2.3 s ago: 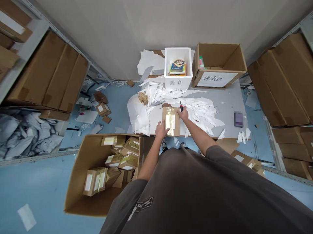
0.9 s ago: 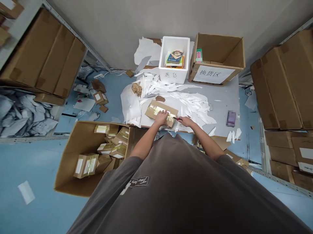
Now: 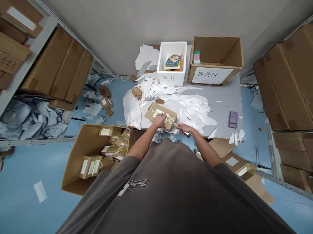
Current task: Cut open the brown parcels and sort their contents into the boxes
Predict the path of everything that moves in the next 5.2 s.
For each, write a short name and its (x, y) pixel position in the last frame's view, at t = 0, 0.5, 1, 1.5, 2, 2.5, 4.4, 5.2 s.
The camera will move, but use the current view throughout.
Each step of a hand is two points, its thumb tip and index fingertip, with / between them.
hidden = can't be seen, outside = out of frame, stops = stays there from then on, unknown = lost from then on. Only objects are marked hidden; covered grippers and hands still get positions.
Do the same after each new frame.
small taped brown parcel: (161, 116) (160, 118) (160, 116) (161, 116) (162, 117) (160, 118) (156, 110) (157, 112)
red and black utility knife: (182, 131) (183, 136) (178, 125) (178, 123) (182, 124) (179, 118) (165, 120) (158, 107)
left hand: (165, 129)/(167, 115) (166, 125)/(167, 114) (168, 119)/(170, 110) (168, 119)/(170, 111) (169, 120)/(170, 112) (159, 120)/(157, 110) (150, 114)/(148, 108) (155, 117)/(154, 103)
right hand: (172, 124)/(176, 128) (175, 128)/(178, 131) (177, 126)/(176, 126) (177, 125)/(178, 123) (182, 125)/(184, 124) (171, 119)/(177, 119) (162, 117)/(162, 116) (152, 102)/(156, 101)

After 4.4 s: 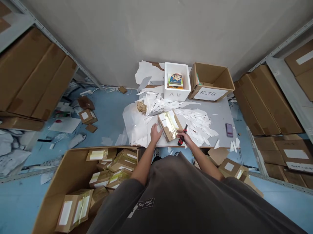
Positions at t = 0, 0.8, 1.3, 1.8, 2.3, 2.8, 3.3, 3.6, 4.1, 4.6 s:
red and black utility knife: (182, 136) (171, 123) (182, 138) (187, 131) (187, 135) (193, 144) (195, 144) (192, 143) (189, 140) (184, 136)
left hand: (163, 130)/(159, 124) (169, 132)/(164, 118) (169, 131)/(164, 118) (176, 142)/(176, 130) (173, 142)/(177, 132) (172, 142)/(176, 132) (172, 142)/(176, 133) (172, 142)/(176, 133) (176, 135)/(177, 122) (175, 132)/(176, 124)
right hand: (179, 132)/(178, 131) (165, 118)/(168, 117) (180, 139)/(183, 138) (180, 130)/(186, 129) (184, 133)/(186, 136) (185, 139)/(188, 143) (189, 138)/(191, 142) unknown

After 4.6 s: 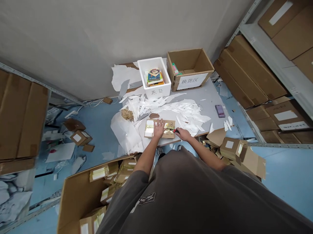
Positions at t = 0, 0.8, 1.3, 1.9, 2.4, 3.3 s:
small taped brown parcel: (160, 129) (159, 130) (165, 133) (163, 130) stops
red and black utility knife: (177, 131) (176, 130) (175, 121) (176, 122) (182, 130) (183, 135)
left hand: (166, 130)/(166, 121) (164, 130)/(158, 120) (161, 135)/(156, 128) (165, 141)/(168, 132) (170, 142)/(169, 130) (169, 135)/(166, 120)
right hand: (175, 133)/(175, 132) (170, 132)/(176, 130) (169, 124)/(175, 121) (171, 128)/(176, 123) (177, 129)/(180, 131) (183, 133)/(183, 137)

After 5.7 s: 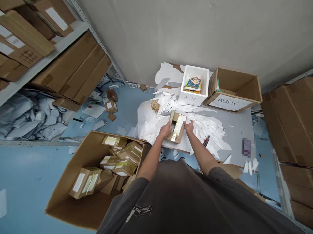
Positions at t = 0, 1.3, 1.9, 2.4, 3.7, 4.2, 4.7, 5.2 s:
small taped brown parcel: (176, 127) (173, 129) (168, 128) (167, 128) (165, 124) stops
green and pink product box: hidden hidden (167, 121) (167, 121) (203, 132) (195, 131) (190, 135) (190, 135)
left hand: (170, 127)/(169, 121) (172, 145)/(171, 141) (166, 140)/(165, 141) (165, 139)/(166, 138) (197, 138)/(199, 130) (194, 137)/(191, 131) (189, 139)/(188, 130) (188, 134)/(187, 129)

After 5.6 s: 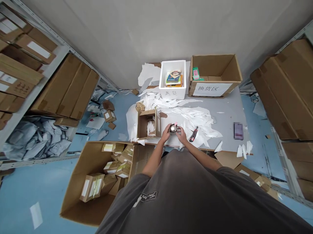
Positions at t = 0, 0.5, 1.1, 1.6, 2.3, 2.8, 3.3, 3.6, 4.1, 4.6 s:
pink tumbler: (173, 128) (172, 128) (172, 127) (175, 122) (175, 113) (174, 105) (173, 104) stops
left hand: (172, 132)/(172, 124) (175, 134)/(171, 124) (176, 134)/(173, 124) (176, 131)/(170, 117) (176, 120)/(169, 98) (176, 117)/(167, 93) (175, 116)/(167, 91) (176, 116)/(167, 91) (176, 115)/(166, 90) (178, 116)/(165, 90)
right hand: (175, 133)/(176, 128) (175, 128)/(176, 127) (172, 131)/(172, 125) (175, 123)/(177, 116) (173, 123)/(177, 104) (171, 121)/(181, 97) (169, 121)/(179, 96) (168, 121)/(178, 96) (168, 122)/(179, 96) (166, 126)/(178, 96)

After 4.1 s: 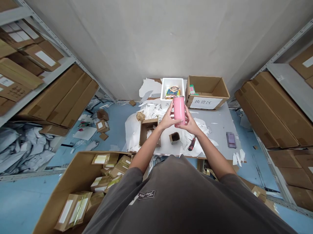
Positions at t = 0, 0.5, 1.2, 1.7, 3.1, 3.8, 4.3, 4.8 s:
left hand: (183, 121)/(174, 99) (185, 121)/(173, 99) (183, 122)/(172, 100) (182, 123)/(172, 101) (177, 136)/(175, 128) (174, 138)/(170, 134) (172, 144)/(170, 134) (176, 140)/(175, 132)
right hand: (176, 127)/(184, 104) (174, 130)/(183, 105) (175, 130)/(183, 106) (175, 129)/(185, 106) (178, 141)/(176, 134) (178, 143)/(176, 135) (175, 144)/(174, 135) (174, 140)/(175, 133)

